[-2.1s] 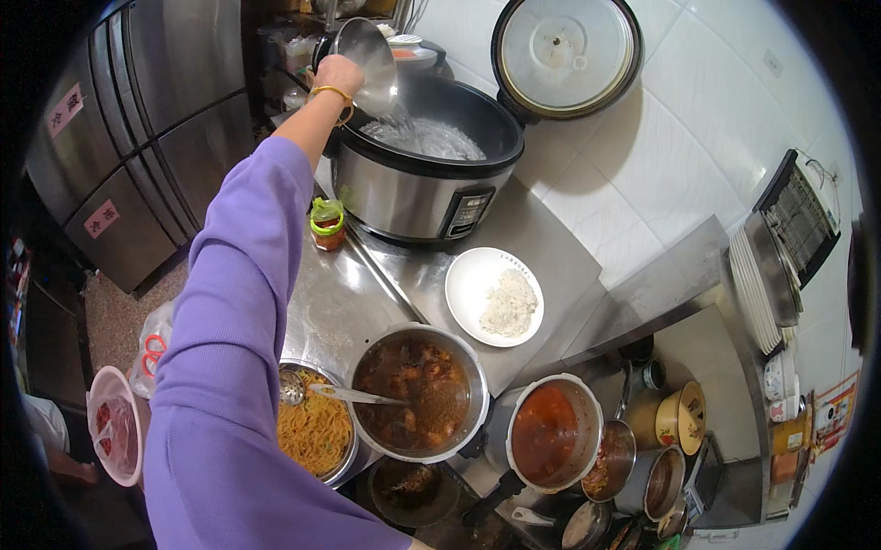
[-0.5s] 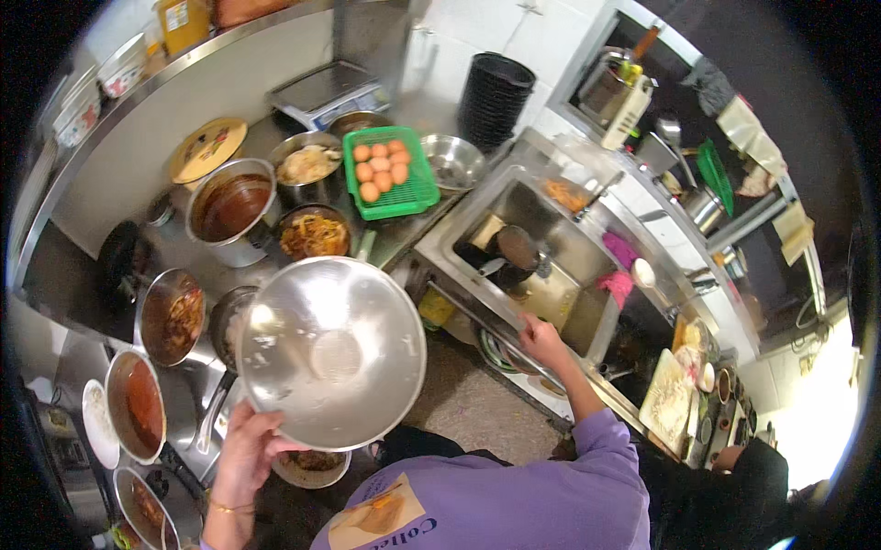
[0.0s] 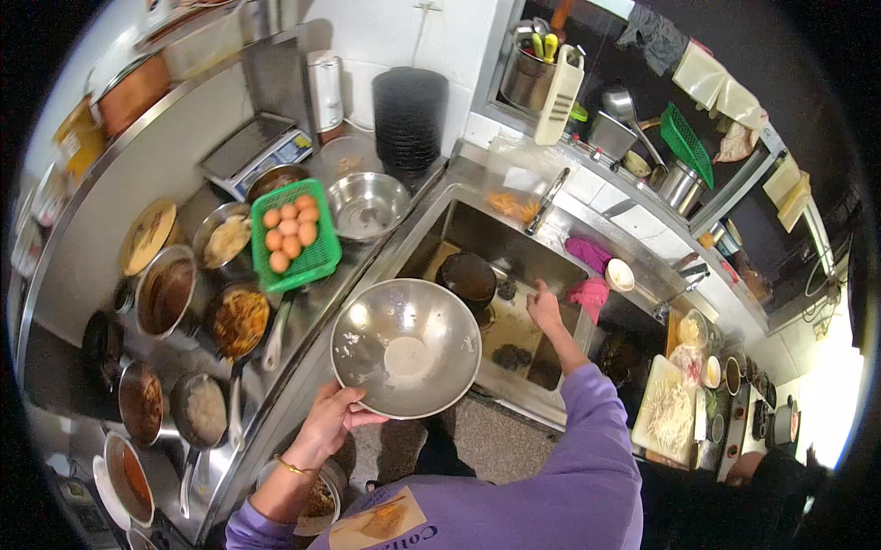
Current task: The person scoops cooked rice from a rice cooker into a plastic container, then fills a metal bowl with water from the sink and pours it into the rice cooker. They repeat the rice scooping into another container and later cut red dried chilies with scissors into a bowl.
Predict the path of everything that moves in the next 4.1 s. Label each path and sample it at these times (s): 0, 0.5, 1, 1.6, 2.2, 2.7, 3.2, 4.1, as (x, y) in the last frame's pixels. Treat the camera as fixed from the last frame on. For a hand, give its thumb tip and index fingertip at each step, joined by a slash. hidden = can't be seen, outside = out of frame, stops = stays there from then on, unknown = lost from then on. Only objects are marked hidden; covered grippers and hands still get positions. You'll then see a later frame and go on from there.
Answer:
metal bowl: (406, 348) (491, 237) (494, 249) (491, 266) (492, 269) (490, 274) (486, 276) (482, 282)
left hand: (358, 391)/(368, 380) (465, 260)/(466, 255) (471, 268)/(469, 265) (466, 288)/(466, 283) (466, 291)/(465, 286) (464, 296)/(463, 290) (461, 301)/(459, 294) (458, 307)/(455, 299)
right hand: (530, 295)/(538, 279) (516, 240)/(519, 241) (509, 234)/(515, 232) (505, 231)/(512, 234) stops

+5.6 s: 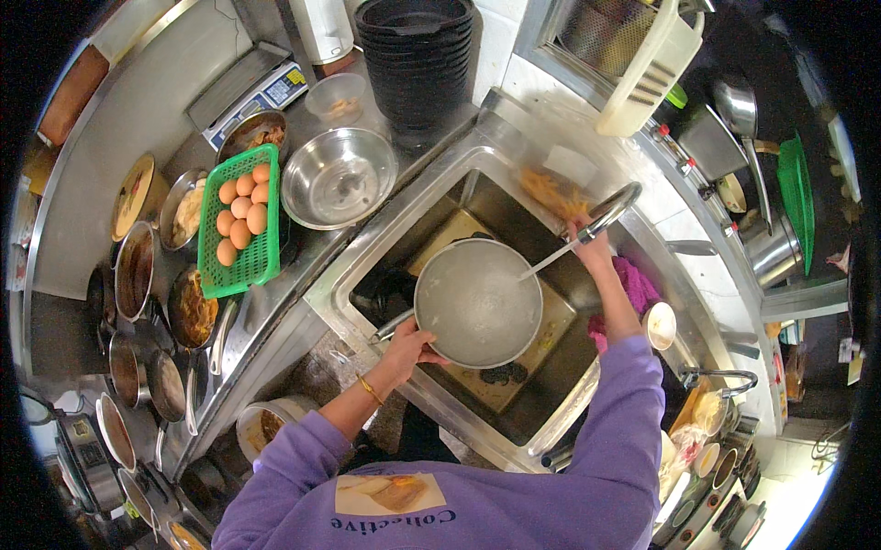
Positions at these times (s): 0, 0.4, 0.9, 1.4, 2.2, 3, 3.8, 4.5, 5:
metal bowl: (478, 302) (467, 301) (379, 351) (199, 463) (120, 531) hidden hidden (150, 513) (146, 511)
left hand: (433, 334)/(439, 316) (419, 338)/(426, 318) (333, 405)/(342, 379) (201, 511)/(204, 491) outside/(143, 549) unknown
right hand: (571, 225)/(573, 223) (596, 248)/(593, 244) (578, 310)/(577, 300) (408, 321)/(414, 291) (190, 308)/(191, 297) unknown

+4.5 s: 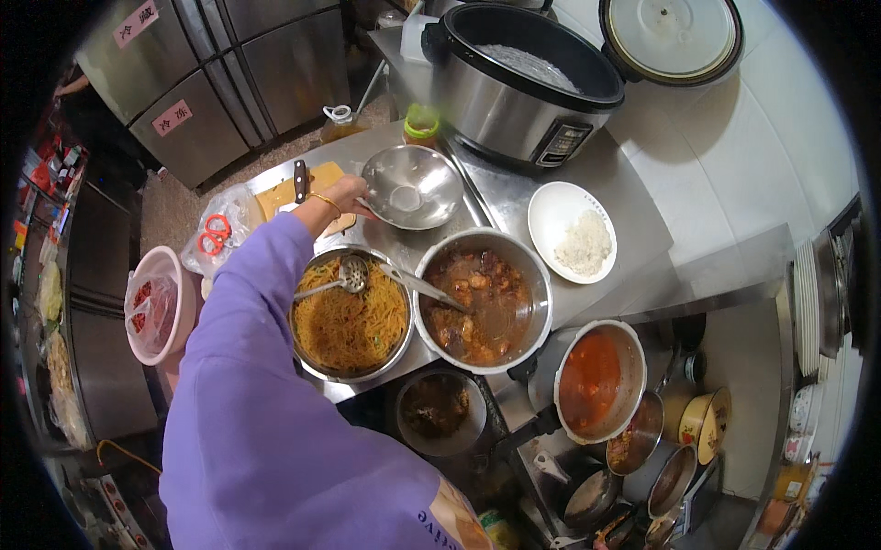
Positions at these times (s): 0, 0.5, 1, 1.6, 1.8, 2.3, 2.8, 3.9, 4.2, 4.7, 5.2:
metal bowl: (410, 187) (427, 194) stops
right hand: outside/(600, 541) (592, 547)/(601, 530) outside/(579, 538) (444, 525)/(438, 507) (405, 496)/(402, 482) (336, 493)/(335, 482) (149, 498)/(151, 491) (94, 395)/(103, 398) (59, 360)/(64, 343) (88, 276)/(86, 284) (110, 225)/(108, 226)

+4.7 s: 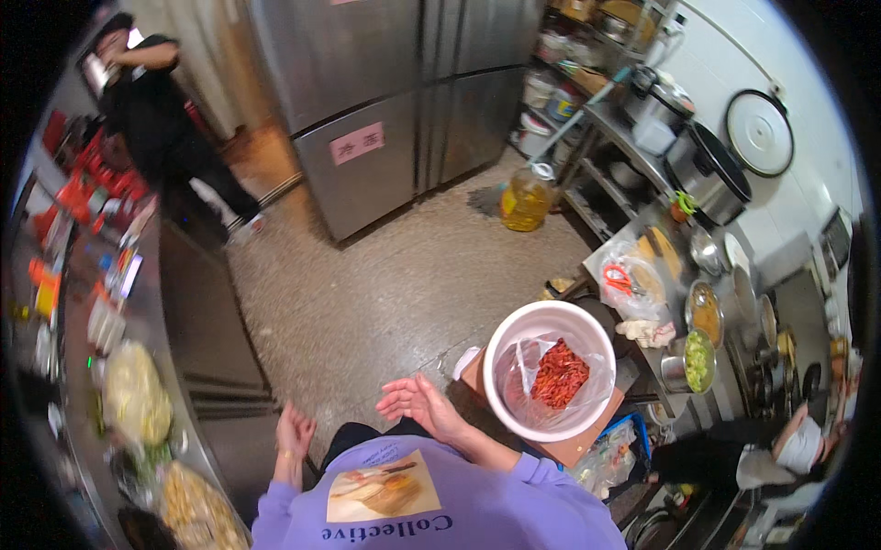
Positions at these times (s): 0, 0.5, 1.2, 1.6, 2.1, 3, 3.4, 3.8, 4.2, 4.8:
white slotted rice paddle: hidden hidden (678, 91) (678, 91) (678, 91) (678, 91) (678, 94) (687, 96) (708, 93) (695, 94)
clear plastic container of rice: hidden (666, 79) (666, 79) (666, 79) (666, 79) (666, 79) (665, 77) (666, 79) (639, 53) (602, 111)
left hand: (287, 401)/(290, 419) (302, 305)/(295, 294) (385, 223)/(381, 211) (457, 180)/(459, 172) (499, 170)/(502, 164) (616, 63)/(617, 66) (652, 68)/(651, 71) (656, 76)/(655, 76) (625, 48)/(624, 50) (590, 111)/(587, 114)
right hand: (419, 374)/(382, 391) (430, 283)/(404, 285) (499, 240)/(488, 242) (524, 206)/(530, 201) (579, 190)/(580, 191) (680, 105)/(685, 107) (675, 99)/(682, 105) (688, 102)/(689, 108) (712, 105)/(710, 108) (701, 111)/(701, 113)

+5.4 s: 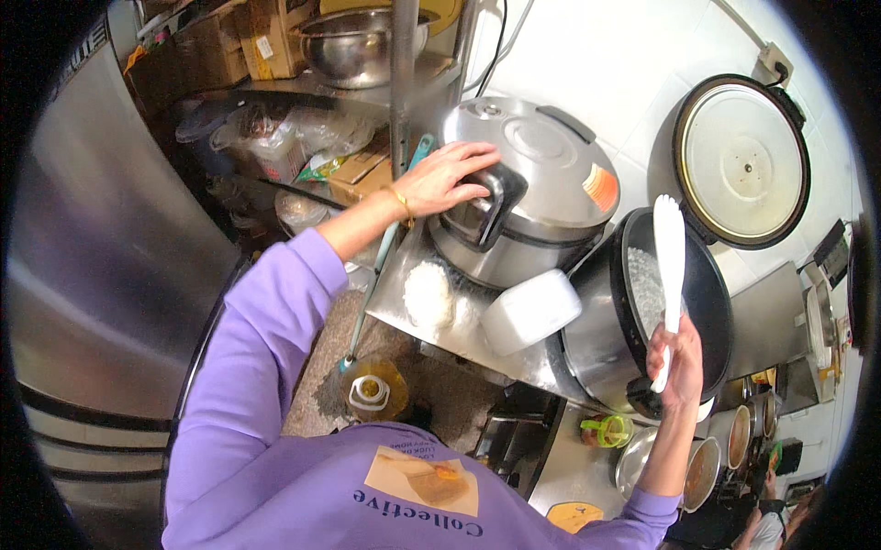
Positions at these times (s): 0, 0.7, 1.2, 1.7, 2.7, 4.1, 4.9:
white slotted rice paddle: (669, 282) (599, 328) (602, 127) (617, 65) (651, 78) (634, 51) (625, 81)
silver rice cooker with cooked rice: (516, 224) (516, 224) (516, 224) (516, 224) (514, 199) (511, 211) (510, 208)
silver rice cooker lid with black handle: (530, 165) (544, 159) (569, 73) (584, 56) stops
left hand: (481, 193)/(492, 154) (513, 130)/(528, 110) outside (441, 24)/(460, 22) (443, 219)/(457, 235) (466, 262)/(475, 277) (373, 298)/(378, 301)
right hand: (666, 334)/(666, 322) (608, 375)/(604, 366) (615, 169)/(611, 171) (629, 98)/(624, 100) (645, 81)/(646, 89) (646, 71)/(644, 77) (654, 111)/(652, 119)

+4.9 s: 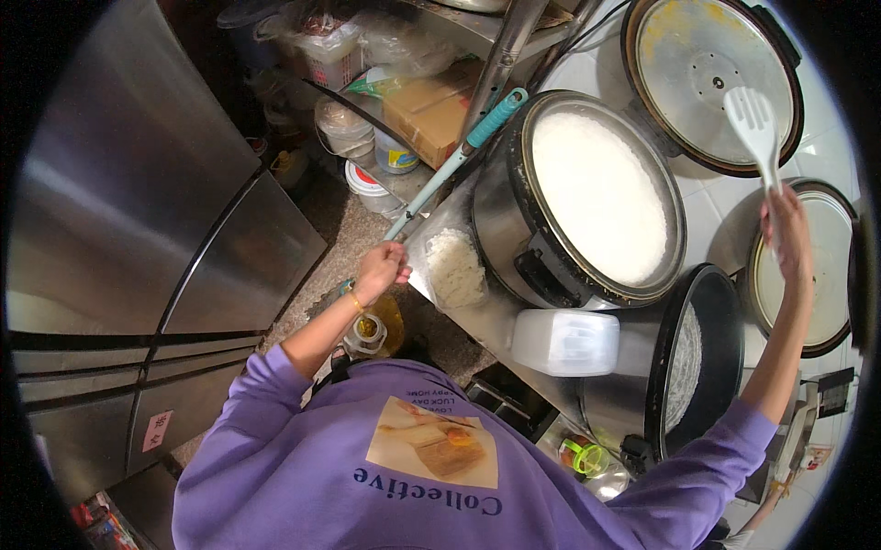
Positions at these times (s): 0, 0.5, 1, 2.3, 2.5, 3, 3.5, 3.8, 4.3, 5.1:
white slotted rice paddle: (758, 140) (675, 244) (647, 276) (691, 241) (685, 236) (646, 224) (647, 231) (649, 249) (656, 211) (696, 201)
clear plastic container of rice: (454, 268) (455, 267) (428, 291) (423, 278) (412, 267) (462, 233) (449, 238) (418, 240) (439, 203) (626, 182)
left hand: (401, 248)/(405, 252) (426, 237)/(420, 244) (384, 240)/(382, 252) (387, 230)/(451, 240) (377, 224)/(437, 228) (412, 196)/(479, 199) (411, 198)/(472, 204) (377, 202)/(427, 198) (397, 155)/(472, 165) (600, 124)/(641, 158)
right hand: (772, 189)/(766, 194) (697, 293)/(693, 288) (570, 347)/(570, 314) (721, 272)/(720, 273) (721, 263)/(723, 272) (667, 251)/(671, 253) (681, 272)/(684, 279) (669, 277)/(666, 296) (667, 252)/(653, 262) (685, 263)/(688, 245)

